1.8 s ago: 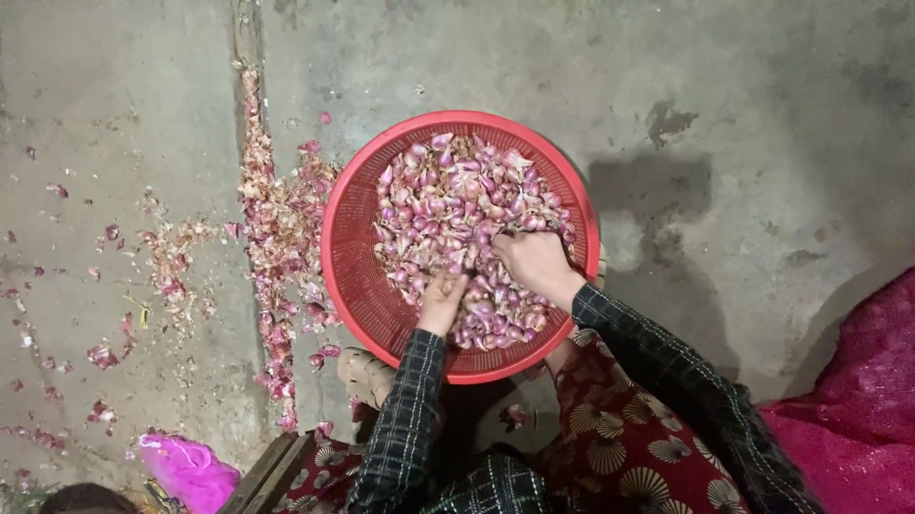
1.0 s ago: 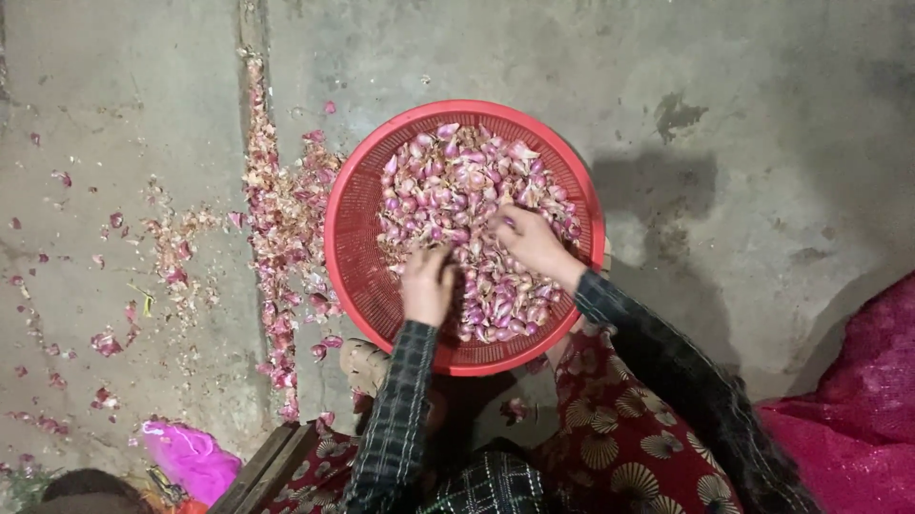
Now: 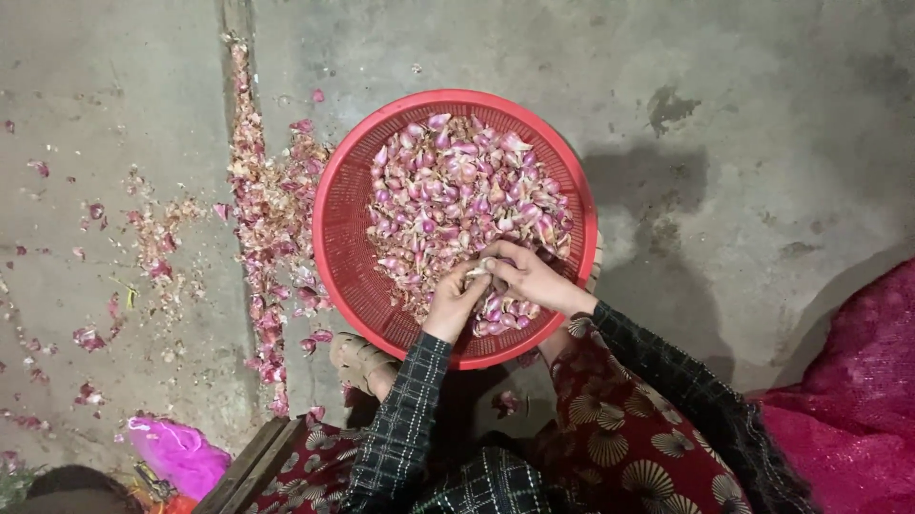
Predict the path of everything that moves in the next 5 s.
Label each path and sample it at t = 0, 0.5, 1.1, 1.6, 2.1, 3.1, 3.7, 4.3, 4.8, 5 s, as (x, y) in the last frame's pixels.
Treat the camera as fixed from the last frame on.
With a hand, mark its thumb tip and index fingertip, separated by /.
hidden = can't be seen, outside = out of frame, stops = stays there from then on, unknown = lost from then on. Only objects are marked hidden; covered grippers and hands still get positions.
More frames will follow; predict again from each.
handful of small shallots: (495, 273) (506, 252) (539, 268) (524, 257) hidden hidden hidden hidden hidden hidden
left hand: (485, 282)/(486, 265) (504, 260)/(494, 228) (503, 308)/(505, 289) (485, 238)/(482, 223) (456, 233)/(444, 203) (407, 201)/(402, 201) (420, 217)/(416, 209) (430, 185)/(422, 168) (439, 220)/(440, 217) (470, 242)/(467, 244)
right hand: (489, 259)/(477, 256) (510, 213)/(491, 222) (519, 236)/(517, 241) (516, 217)/(502, 230) unknown

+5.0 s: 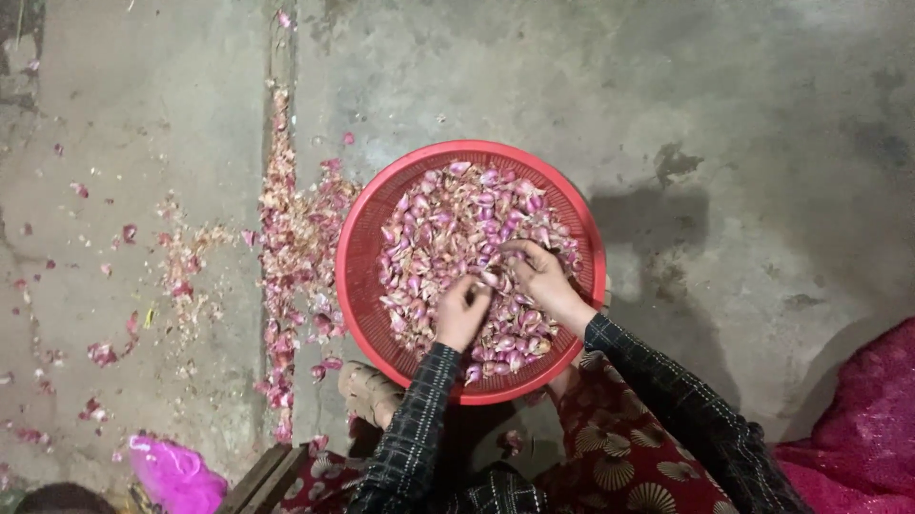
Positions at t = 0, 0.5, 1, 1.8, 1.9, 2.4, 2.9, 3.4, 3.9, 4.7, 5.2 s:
left hand: (489, 290)/(486, 291) (500, 296)/(494, 298) (520, 290)/(516, 272) (480, 303)/(478, 284) (476, 298)/(465, 286) (495, 263)/(483, 230) (477, 222)/(479, 214) (507, 242)/(502, 240) (482, 229)/(486, 221) (515, 238)/(520, 227) (498, 240)/(498, 222)
right hand: (508, 261)/(503, 248) (508, 266)/(503, 274) (524, 245)/(506, 267) (501, 250)/(507, 236) (499, 275)/(503, 264) (514, 252)/(513, 236) (504, 285)/(503, 277) (521, 238)/(515, 241) (522, 245)/(518, 234) (539, 232)/(529, 244) (529, 247)/(531, 254)

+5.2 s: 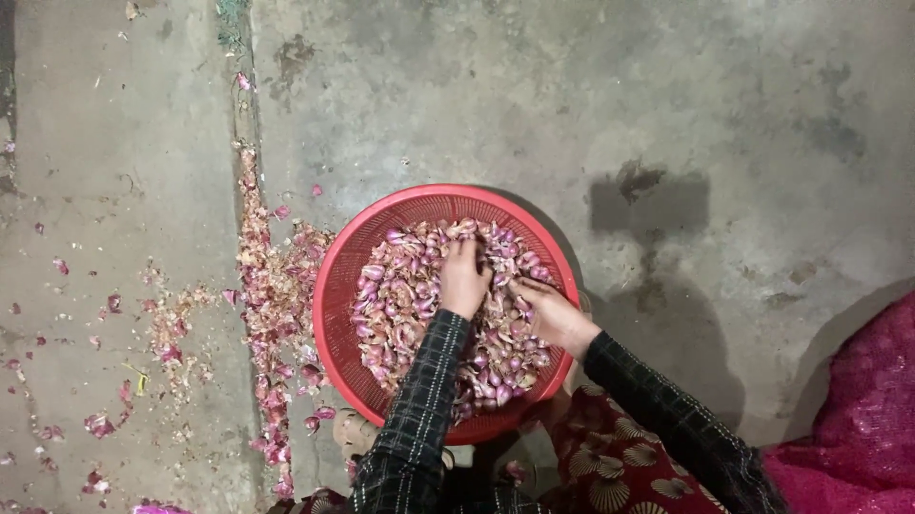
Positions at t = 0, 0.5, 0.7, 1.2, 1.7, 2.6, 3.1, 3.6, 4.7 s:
handful of small shallots: (523, 310) (528, 319) (531, 321) (527, 322) (522, 320) (557, 322) (564, 326) (519, 323) (575, 323)
left hand: (482, 268)/(479, 250) (450, 245)/(448, 227) (449, 243)/(450, 231) (475, 238)/(477, 230) (488, 279)/(484, 272) (416, 297)/(421, 284) (453, 297)/(439, 304) (487, 310)/(495, 295) (451, 258)/(465, 241)
right hand: (507, 277)/(510, 284) (514, 278)/(521, 298) (520, 278)/(522, 300) (511, 279)/(518, 297) (514, 280)/(498, 286) (551, 295)/(536, 290) (554, 291)/(539, 287) (505, 323)/(505, 300) (574, 293)/(560, 294)

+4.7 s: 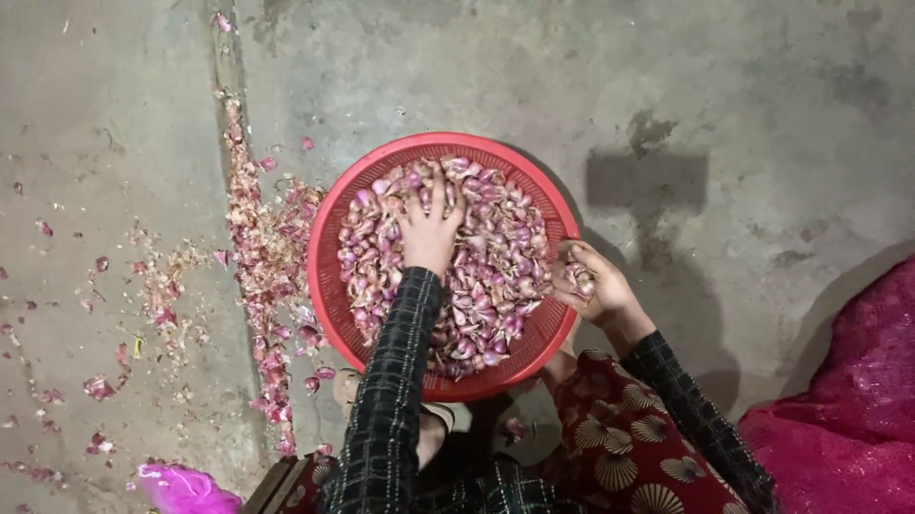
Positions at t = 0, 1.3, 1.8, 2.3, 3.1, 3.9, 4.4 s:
handful of small shallots: (578, 278) (589, 285) (544, 307) (567, 305) (579, 304) (572, 305) (552, 314)
left hand: (448, 216)/(462, 197) (540, 308)/(546, 287) (518, 307)/(529, 313) (536, 279)/(532, 249) (470, 253)/(457, 257) (480, 254)/(483, 250) (537, 284)/(538, 273)
right hand: (576, 247)/(562, 248) (579, 247)/(568, 248) (528, 306)/(520, 285) (560, 286)/(546, 271) (573, 267)/(555, 261) (568, 269)/(548, 261) (545, 282)/(544, 275)

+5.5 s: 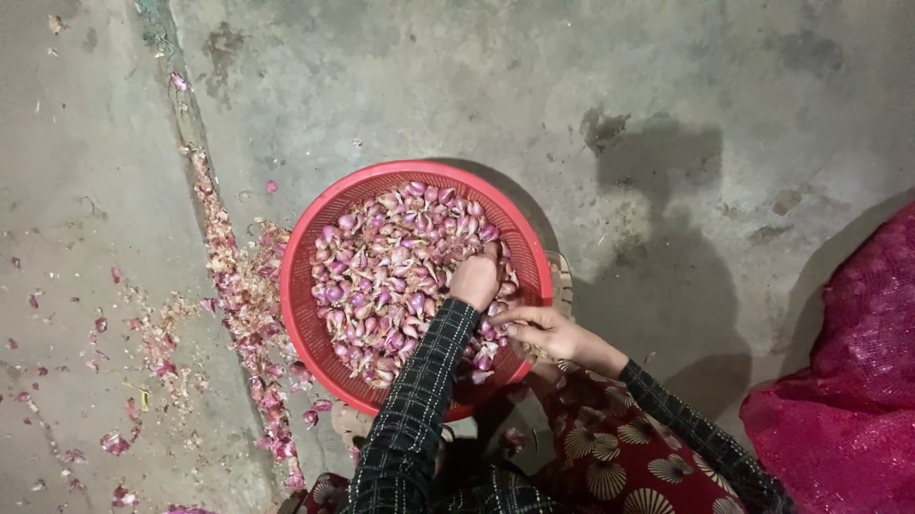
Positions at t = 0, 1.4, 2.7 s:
left hand: (496, 264)/(493, 260) (510, 257)/(506, 252) (435, 262)/(404, 226)
right hand: (513, 330)/(492, 322) (519, 294)/(509, 294) (365, 113)/(347, 78)

